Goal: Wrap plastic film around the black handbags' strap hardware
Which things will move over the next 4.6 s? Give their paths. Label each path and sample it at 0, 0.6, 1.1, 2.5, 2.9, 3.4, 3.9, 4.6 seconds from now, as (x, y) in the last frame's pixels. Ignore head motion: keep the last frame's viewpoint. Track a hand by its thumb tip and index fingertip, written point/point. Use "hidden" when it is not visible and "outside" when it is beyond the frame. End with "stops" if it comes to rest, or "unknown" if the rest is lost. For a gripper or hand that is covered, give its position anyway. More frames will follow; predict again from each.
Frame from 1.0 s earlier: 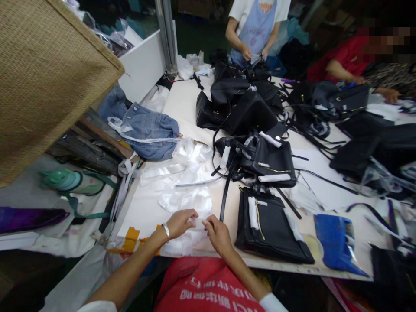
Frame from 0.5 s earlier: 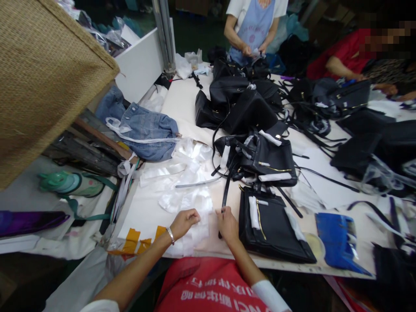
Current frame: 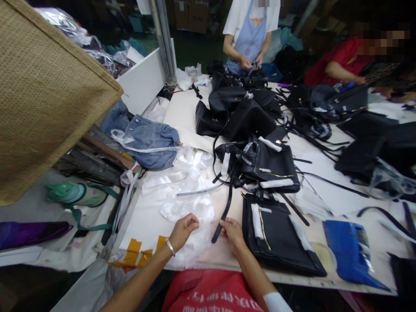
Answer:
black handbag with gold zipper: (278, 234) (282, 234) (285, 233) (294, 201) (290, 197) (277, 197) stops
black handbag with gold zipper: (273, 166) (273, 166) (273, 166) (273, 166) (273, 166) (276, 164) (296, 153) (296, 153)
clear plastic film sleeve: (197, 227) (200, 226) (209, 225) (227, 196) (223, 192) (208, 187) (205, 186) (217, 188)
left hand: (198, 224)/(198, 225) (201, 223)/(200, 225) (208, 219)/(208, 224) (224, 194)/(224, 197) (220, 193)/(219, 194) (207, 185)/(204, 187) (203, 185)/(202, 188) (216, 183)/(217, 189)
right hand: (221, 220)/(223, 220) (223, 211)/(224, 214) (220, 215)/(219, 218) (237, 191)/(235, 192) (228, 186)/(226, 190) (254, 168)/(252, 165) (236, 179)/(234, 181) (224, 184)/(220, 186)

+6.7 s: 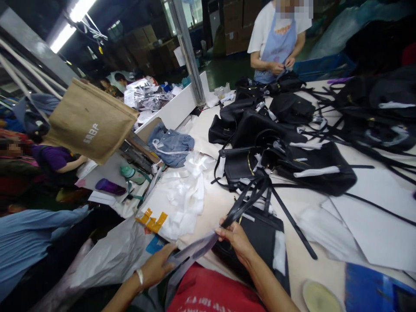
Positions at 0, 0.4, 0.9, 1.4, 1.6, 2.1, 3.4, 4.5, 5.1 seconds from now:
black handbag with gold zipper: (257, 247) (251, 250) (241, 246) (246, 239) (252, 235) (254, 235) (255, 239) (257, 237) (263, 235)
clear plastic film sleeve: (195, 250) (209, 239) (198, 234) (202, 227) (207, 226) (215, 224) (224, 230) (245, 212) (249, 207)
left hand: (179, 257)/(179, 247) (213, 234)/(210, 236) (203, 223)/(203, 226) unknown
right hand: (218, 229)/(221, 224) (227, 221)/(225, 218) (212, 219)/(210, 219) (218, 210)/(217, 211) (221, 209)/(219, 209) (236, 204)/(235, 205) (246, 211)/(242, 214) (259, 207)/(260, 215) (259, 203)/(254, 200)

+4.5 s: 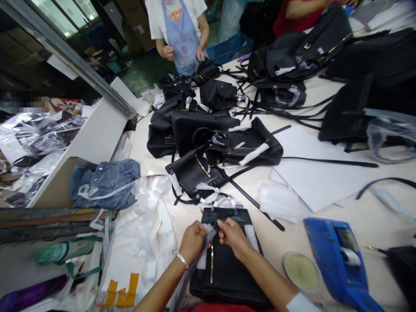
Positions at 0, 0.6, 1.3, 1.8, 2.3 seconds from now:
black handbag with gold zipper: (228, 258) (232, 253) (233, 253) (233, 250) (232, 254)
clear plastic film sleeve: (208, 234) (210, 226) (218, 219) (225, 212) (213, 231)
left hand: (206, 230)/(207, 234) (207, 225)/(206, 227) (215, 214)/(214, 217) unknown
right hand: (219, 219)/(224, 226) (217, 216)/(212, 214) (228, 215)/(222, 211) (235, 217)/(227, 206) (216, 232)/(216, 224)

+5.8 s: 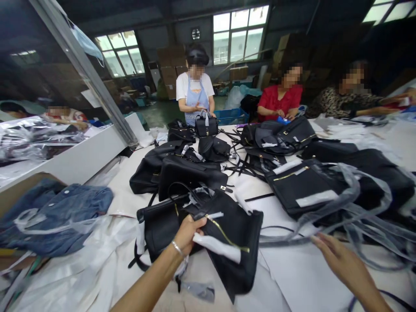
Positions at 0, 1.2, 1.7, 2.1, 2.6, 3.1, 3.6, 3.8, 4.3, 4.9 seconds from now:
black handbag with gold zipper: (224, 238) outside outside outside outside outside outside outside outside outside
left hand: (207, 219)/(204, 216) outside outside outside outside outside outside outside outside outside

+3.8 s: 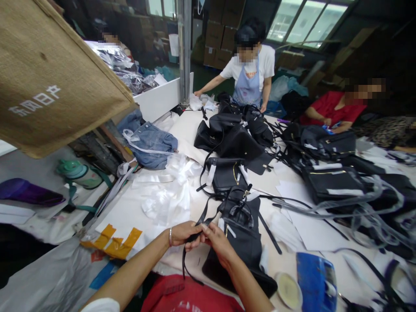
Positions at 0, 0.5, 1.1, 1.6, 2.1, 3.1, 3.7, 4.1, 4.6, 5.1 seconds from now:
left hand: (203, 224)/(203, 243) (201, 230)/(201, 240) (199, 234)/(195, 238) (209, 234)/(207, 221) (153, 237)/(150, 231) (163, 230)/(168, 227) (168, 235)/(172, 231) (170, 234)/(169, 237) (174, 235)/(173, 234) (168, 230)/(165, 230)
right hand: (206, 225)/(203, 229) (206, 214)/(207, 212) (232, 224)/(231, 223) unknown

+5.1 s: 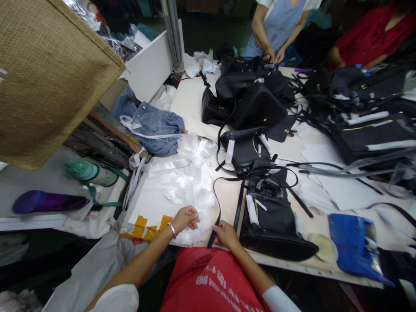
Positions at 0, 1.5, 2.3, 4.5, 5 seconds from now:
black handbag with gold zipper: (273, 217) (273, 217) (276, 224) (272, 196) (271, 202)
black handbag with gold zipper: hidden hidden (269, 167) (294, 127) (293, 125)
clear plastic film sleeve: (197, 220) (201, 215) (205, 214) (195, 196) (195, 196)
left hand: (201, 215)/(197, 215) (202, 212)/(201, 210) (205, 211)/(201, 212) (195, 190)/(191, 197) (194, 193)/(193, 199)
right hand: (214, 224)/(217, 230) (219, 207)/(219, 208) (213, 207)/(214, 210) (283, 134)/(279, 137) (203, 179)/(201, 184)

